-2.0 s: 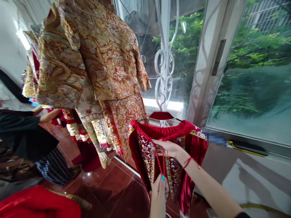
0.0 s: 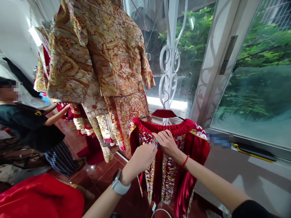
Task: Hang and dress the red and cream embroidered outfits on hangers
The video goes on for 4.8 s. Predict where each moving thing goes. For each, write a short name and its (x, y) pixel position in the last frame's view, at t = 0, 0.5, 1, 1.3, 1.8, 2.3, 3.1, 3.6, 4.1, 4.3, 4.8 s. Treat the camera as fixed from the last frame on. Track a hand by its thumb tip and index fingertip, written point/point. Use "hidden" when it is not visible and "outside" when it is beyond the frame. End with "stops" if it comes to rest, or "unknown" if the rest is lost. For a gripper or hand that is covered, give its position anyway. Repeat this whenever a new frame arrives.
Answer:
red embroidered pleated skirt: (167, 163) (166, 162) (164, 163) (164, 162) (161, 160) (160, 162) (165, 160) (166, 157) (164, 161) (164, 161) (162, 156)
left hand: (153, 151)/(153, 156) (151, 140)/(154, 139) (157, 133)/(162, 134) (158, 130)/(160, 135) (115, 141)/(110, 155) (110, 159)/(103, 169) (160, 131)/(157, 136) (152, 137)/(145, 144) (155, 134)/(156, 132) (159, 133)/(162, 130) (160, 133)/(164, 130)
right hand: (158, 139)/(152, 133) (159, 137)/(156, 142) (162, 135)/(159, 136) (165, 136)/(159, 137) (173, 138)/(168, 139) (181, 137)/(180, 143) (167, 131)/(170, 131) (178, 137)/(177, 138) (174, 126)/(172, 129) (161, 131)/(160, 134) (163, 132)/(162, 137)

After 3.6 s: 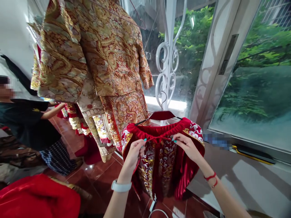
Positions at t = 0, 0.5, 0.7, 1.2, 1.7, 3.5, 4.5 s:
left hand: (148, 139)/(141, 145) (151, 136)/(152, 133) (155, 134)/(158, 131) (156, 135)/(161, 132) (145, 133)/(149, 134) unknown
right hand: (175, 139)/(174, 139) (171, 127)/(169, 130) (157, 132)/(156, 136) (159, 133)/(159, 138) unknown

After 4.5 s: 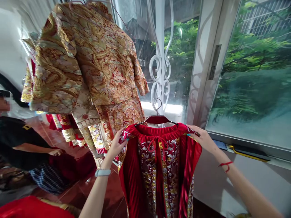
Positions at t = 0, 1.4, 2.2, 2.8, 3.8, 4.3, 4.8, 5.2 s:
red embroidered pleated skirt: (158, 170) (156, 171) (162, 163) (159, 158) (156, 166) (160, 168) (163, 171) (164, 174)
left hand: (128, 139)/(126, 128) (128, 137)/(131, 129) (178, 121)/(178, 123) (176, 120)/(174, 122) (146, 147)/(146, 150) (143, 146)/(142, 150) (144, 150)/(143, 152) (130, 136)/(129, 128)
right hand: (189, 134)/(184, 127) (191, 137)/(185, 127) (192, 130)/(189, 126) (191, 125)/(189, 125) (171, 142)/(170, 139) (175, 135)/(174, 134) (181, 137)/(177, 135) (192, 134)/(186, 126)

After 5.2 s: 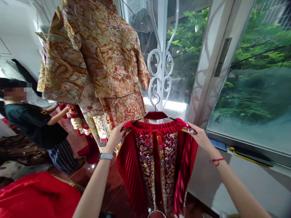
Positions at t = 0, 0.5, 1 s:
left hand: (128, 128)/(128, 121) (126, 136)/(123, 122) (116, 136)/(121, 122)

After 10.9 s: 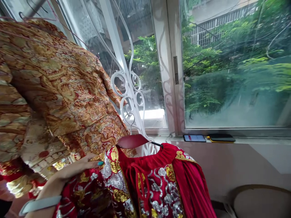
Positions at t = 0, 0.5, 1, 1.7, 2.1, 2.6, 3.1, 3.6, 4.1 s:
red embroidered pleated skirt: (164, 185) (164, 185) (165, 177) (144, 156) stops
red jacket with gold and silver embroidery: hidden (123, 193) (125, 192) (144, 175) (146, 167) (145, 168) (139, 173) (144, 175) (143, 173)

